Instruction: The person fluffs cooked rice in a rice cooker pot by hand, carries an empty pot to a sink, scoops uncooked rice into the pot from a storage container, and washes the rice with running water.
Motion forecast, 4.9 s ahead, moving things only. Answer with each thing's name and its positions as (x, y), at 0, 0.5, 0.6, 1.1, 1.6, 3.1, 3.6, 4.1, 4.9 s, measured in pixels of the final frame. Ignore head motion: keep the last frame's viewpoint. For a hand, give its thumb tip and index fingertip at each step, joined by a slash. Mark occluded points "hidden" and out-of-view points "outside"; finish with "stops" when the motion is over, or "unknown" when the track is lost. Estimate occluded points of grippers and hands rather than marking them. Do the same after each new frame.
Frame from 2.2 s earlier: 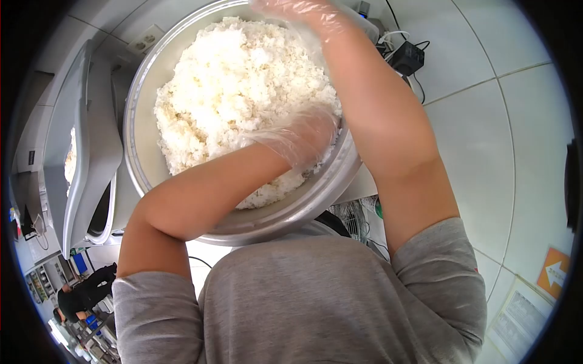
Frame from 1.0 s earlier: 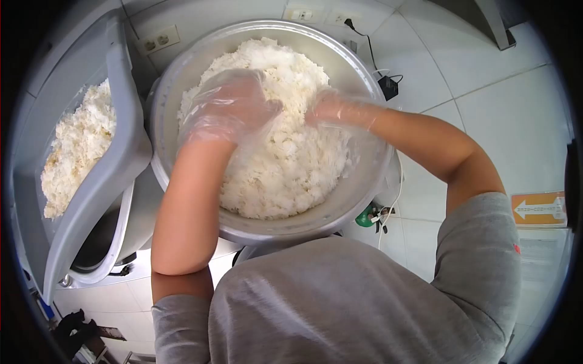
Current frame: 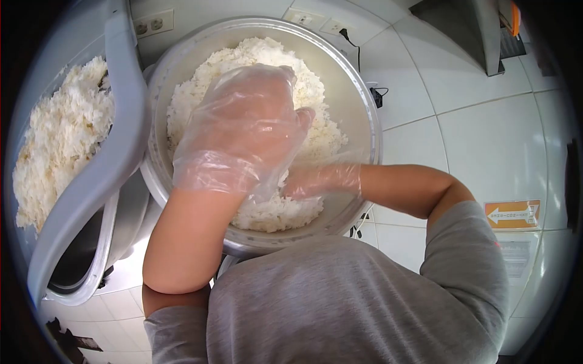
mound of cooked white rice: (264, 136) (266, 144) (268, 148) (267, 144) (269, 141) (265, 143) (274, 148) (273, 139) (270, 145)
left hand: (307, 110)/(280, 74) (282, 101)/(271, 68) (282, 107)/(273, 73) (283, 104)/(268, 75) (279, 103)/(265, 70) (253, 96)/(240, 73) (250, 80)/(241, 63) (231, 59)/(221, 60) (246, 125)/(247, 109)
right hand: (289, 200)/(296, 197) (318, 157)/(315, 133) (313, 158)/(311, 135) (317, 140)/(316, 134) (319, 183)/(309, 165) (317, 145)/(305, 140) (301, 89)/(306, 79) (283, 51)/(282, 43) (267, 155)/(246, 130)

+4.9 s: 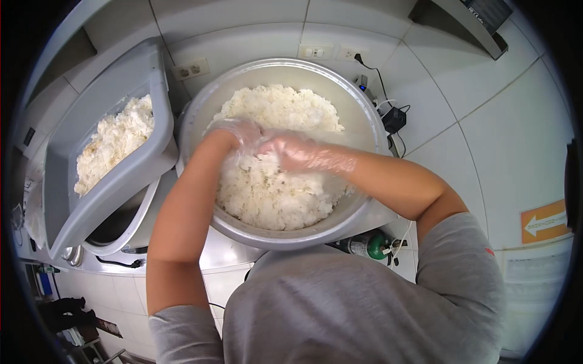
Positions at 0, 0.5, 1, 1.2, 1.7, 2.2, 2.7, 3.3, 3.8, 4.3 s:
mound of cooked white rice: (278, 159) (284, 156) (285, 160) (283, 161) (283, 157) (290, 155) (284, 170) (284, 164) stops
left hand: (258, 143)/(263, 132) (281, 124)/(253, 125) (271, 84)/(255, 93) (275, 106)/(262, 110) (274, 146)/(275, 144) (279, 117)/(254, 115) (263, 116)/(255, 113) (265, 121)/(250, 113) (254, 107)/(255, 104) (272, 88)/(267, 90)
right hand: (271, 165)/(256, 146) (329, 145)/(323, 115) (276, 107)/(283, 100) (274, 136)/(286, 130) (296, 146)/(287, 138) (335, 142)/(322, 124) (268, 113)/(271, 109) (278, 138)/(285, 136) (313, 130)/(298, 122) (280, 98)/(274, 79)

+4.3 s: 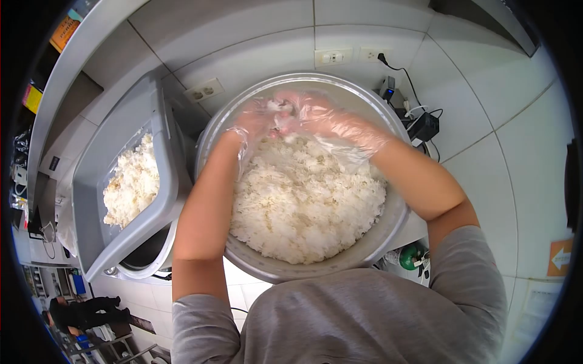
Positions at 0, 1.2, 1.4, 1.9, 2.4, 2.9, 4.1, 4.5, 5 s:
left hand: (284, 113)/(279, 114) (287, 137)/(289, 127) (287, 137)/(287, 130) (285, 135)/(283, 134) (315, 154)/(312, 157) (286, 206)/(276, 187) (319, 200)/(307, 161) (351, 177)/(330, 136) (356, 167)/(331, 128)
right hand: (291, 127)/(282, 106) (313, 126)/(309, 120) (308, 130)/(304, 125) (337, 135)/(344, 131) (309, 158)/(319, 157) (310, 199)/(294, 183) (346, 123)/(340, 116) (311, 143)/(307, 128) (317, 135)/(329, 133)

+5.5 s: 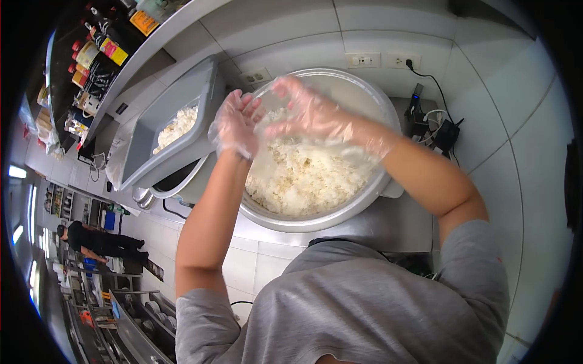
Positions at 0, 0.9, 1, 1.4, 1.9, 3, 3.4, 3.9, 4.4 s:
gray plastic tub with rice: (173, 126) (173, 126) (173, 126) (173, 126) (173, 126) (173, 126) (173, 126) (162, 143) (142, 249)
left hand: (237, 91)/(246, 92) (329, 112)/(321, 88) (333, 92)/(327, 67) (332, 77)/(327, 63) (336, 82)/(337, 64) (299, 75)/(294, 67) (166, 154)/(150, 148) (121, 181)/(127, 178) (147, 299)/(150, 297)
right hand: (271, 127)/(277, 101) (344, 47)/(344, 44) (327, 57)/(325, 53) (321, 68)/(326, 67) (327, 61)/(329, 60) (325, 76)/(307, 63) (223, 92)/(237, 73) (177, 123)/(181, 116) (123, 213)/(123, 203)

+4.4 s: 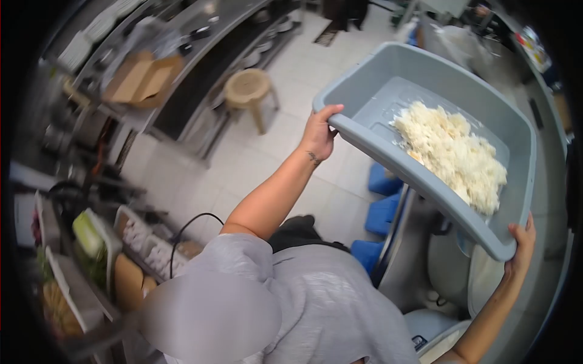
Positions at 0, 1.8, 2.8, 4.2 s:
empty metal rice cooker pot: hidden hidden (538, 214) (393, 17)
left hand: (337, 106)/(334, 101) (194, 141)/(194, 141) (322, 92)/(318, 92) (390, 0)/(388, 2)
right hand: (512, 222)/(514, 198) (357, 147)/(365, 143) unknown

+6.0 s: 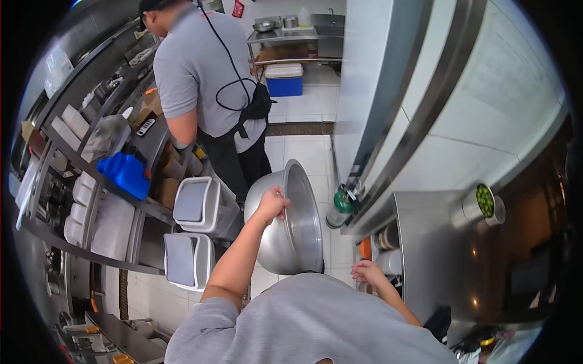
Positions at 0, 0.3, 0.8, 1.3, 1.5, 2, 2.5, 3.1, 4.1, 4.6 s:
empty metal rice cooker pot: (287, 220) (294, 165) (287, 77) (293, 53) (288, 44) (311, 27) (310, 22) (292, 36) (316, 13) (316, 13)
left hand: (290, 203)/(283, 197) (291, 145)/(285, 140) (291, 65)/(287, 63) (279, 35)/(277, 35) (270, 31)/(268, 32) (292, 23)/(292, 23) (287, 24)/(286, 25) (279, 26)/(276, 28) (333, 13)/(332, 14) (325, 20)/(326, 21)
right hand: (354, 268)/(353, 267) (306, 205)/(308, 195) (323, 119)/(325, 124) (317, 84)/(317, 86) (315, 62)/(316, 64) (331, 36)/(336, 37) (322, 26)/(326, 26) (326, 40)/(326, 41) (328, 24)/(327, 25) (323, 24)/(322, 24)

